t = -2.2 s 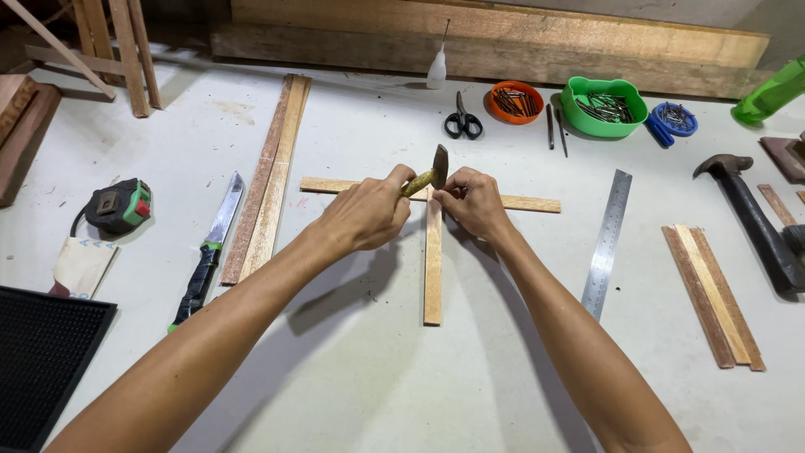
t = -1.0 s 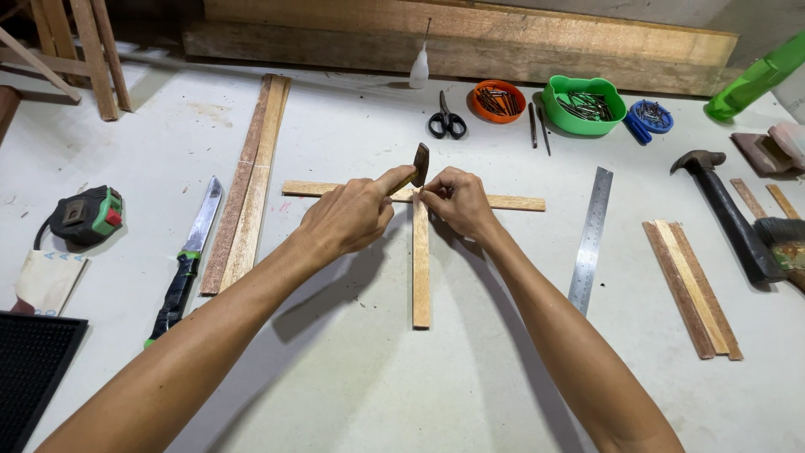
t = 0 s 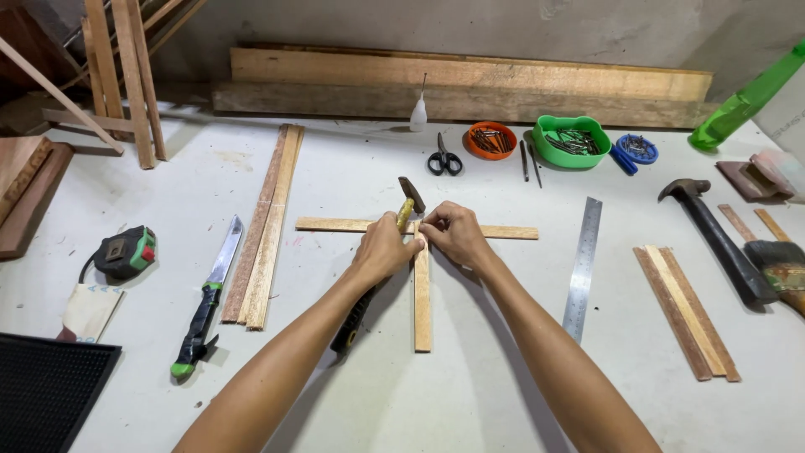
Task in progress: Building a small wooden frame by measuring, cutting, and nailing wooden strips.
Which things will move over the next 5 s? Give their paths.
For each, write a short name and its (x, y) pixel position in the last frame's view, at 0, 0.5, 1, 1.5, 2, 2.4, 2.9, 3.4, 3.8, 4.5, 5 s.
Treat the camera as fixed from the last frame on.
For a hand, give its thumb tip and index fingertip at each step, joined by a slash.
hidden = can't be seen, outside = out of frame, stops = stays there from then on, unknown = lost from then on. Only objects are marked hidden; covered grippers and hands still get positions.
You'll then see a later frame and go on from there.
small hammer with yellow and black handle: (404, 214) (403, 217) (403, 214) (403, 211) (395, 207) (369, 214) (382, 220) (405, 205) (405, 204) (406, 175) (399, 202)
left hand: (423, 245)/(400, 233) (424, 248)/(398, 235) (422, 247)/(398, 234) (424, 242)/(404, 243) (399, 234)/(396, 230) (363, 234)/(363, 229) (360, 248)/(379, 206) (374, 249)/(396, 203) (375, 252)/(396, 205) (379, 232)/(394, 175) (374, 249)/(390, 198)
right hand: (421, 228)/(427, 228) (424, 239)/(428, 213) (418, 237)/(423, 220) (422, 235)/(423, 220) (419, 237)/(426, 218) (416, 239)/(423, 227) (408, 270)/(425, 229) stops

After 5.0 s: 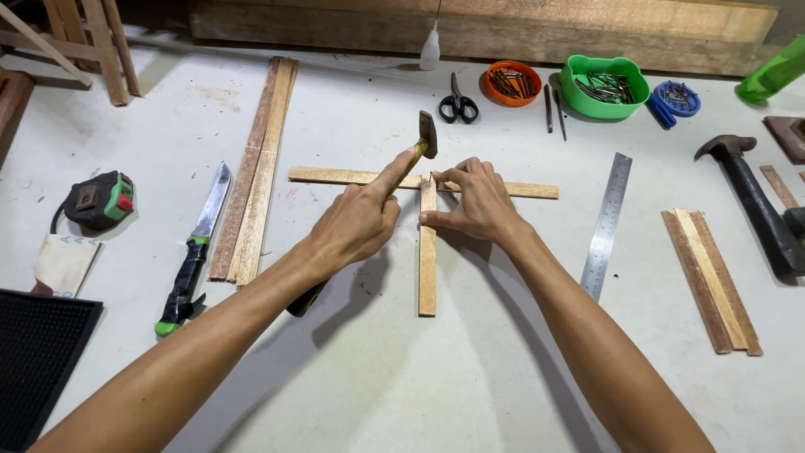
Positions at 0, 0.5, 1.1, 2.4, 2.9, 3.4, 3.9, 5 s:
small hammer with yellow and black handle: (416, 152) (420, 156) (424, 134) (380, 196) (386, 201) (381, 182) (384, 138) (403, 147)
left hand: (388, 204)/(406, 148) (389, 213)/(411, 156) (392, 202)/(409, 136) (384, 207)/(369, 172) (388, 213)/(376, 177) (384, 199)/(381, 190) (375, 142)/(362, 140) (427, 144)/(389, 137)

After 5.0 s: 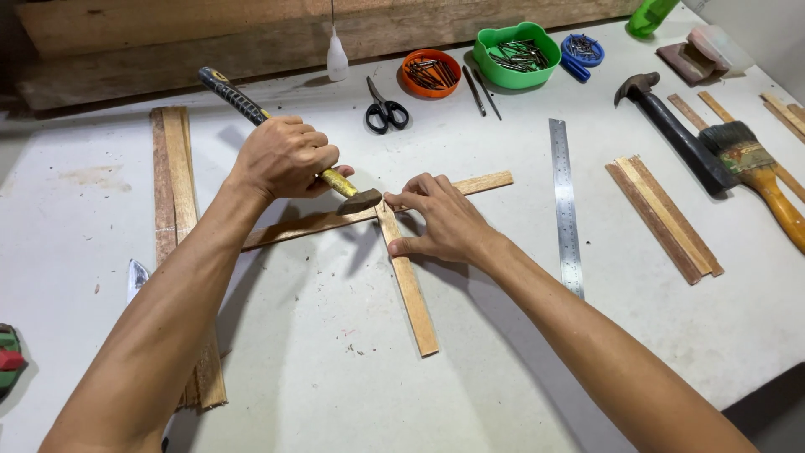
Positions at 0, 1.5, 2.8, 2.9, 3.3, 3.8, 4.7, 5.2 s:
small hammer with yellow and black handle: (330, 177) (330, 140) (382, 200) (374, 197) (374, 197) (368, 197) stops
left hand: (355, 167)/(310, 170) (330, 151)/(311, 153) (378, 256)/(370, 197) (370, 259)/(361, 198) (367, 267)/(359, 203) (365, 262)/(352, 198) (361, 272)/(351, 205) (362, 270)/(354, 205)

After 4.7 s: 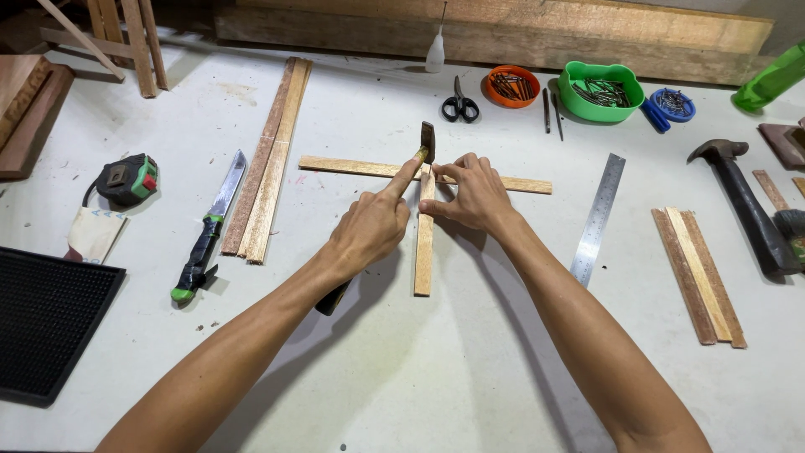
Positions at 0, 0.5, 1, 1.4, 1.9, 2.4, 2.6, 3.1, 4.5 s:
small hammer with yellow and black handle: (421, 155) (423, 158) (421, 158) (400, 171) (398, 165) (348, 211) (337, 225) (371, 209) (306, 259)
left hand: (399, 209)/(409, 157) (400, 209)/(411, 158) (400, 205)/(409, 159) (397, 192)/(392, 149) (393, 179)/(392, 164) (333, 234)/(327, 222) (324, 252)/(317, 234) (371, 214)/(362, 189) (426, 164)/(425, 164)
right hand: (417, 215)/(437, 172) (417, 215)/(438, 173) (415, 217)/(437, 175) (415, 214)/(436, 172) (421, 207)/(442, 169) (382, 193)/(380, 184) (373, 216)/(370, 203) (433, 190)/(431, 188) (448, 181)/(438, 176)

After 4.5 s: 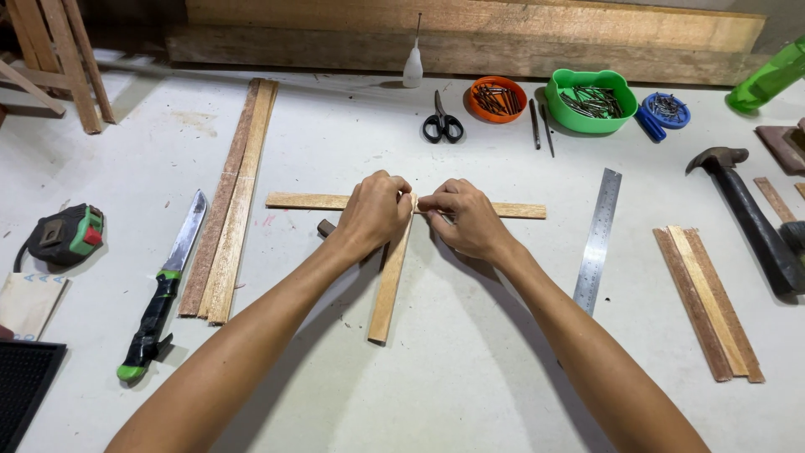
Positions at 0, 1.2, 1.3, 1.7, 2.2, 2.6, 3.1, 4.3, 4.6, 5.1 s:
short pale wooden strip: (392, 271) (393, 255) (402, 266) (413, 277) (420, 283) stops
left hand: (406, 197)/(406, 196) (402, 192)/(405, 195) (408, 196)/(409, 198) (415, 209)/(414, 188) (444, 273)/(421, 281) (482, 297)/(456, 294) (421, 149)/(428, 95) outside outside outside
right hand: (432, 214)/(420, 209) (439, 222)/(417, 194) (440, 224)/(421, 199) (430, 238)/(423, 225) (478, 284)/(481, 270) (533, 305)/(533, 283) (477, 148)/(476, 105) outside outside outside

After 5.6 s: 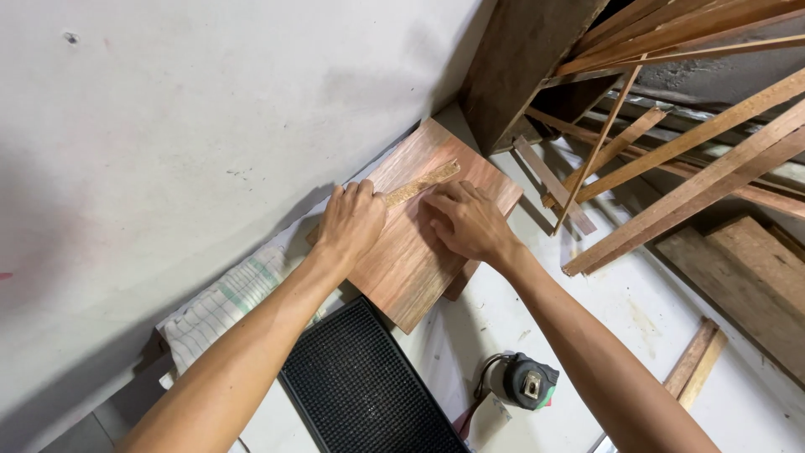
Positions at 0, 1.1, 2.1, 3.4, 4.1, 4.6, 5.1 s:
light reddish wooden board: (410, 224) (410, 224) (422, 225) outside outside outside outside
rough scrap wood strip: (410, 190) (509, 245) (511, 269) stops
left hand: (369, 206)/(369, 212) (500, 285)/(476, 273) (398, 228)/(354, 192) outside outside outside outside
right hand: (438, 222)/(428, 198) (526, 265)/(513, 240) (480, 210)/(503, 167) outside outside outside outside

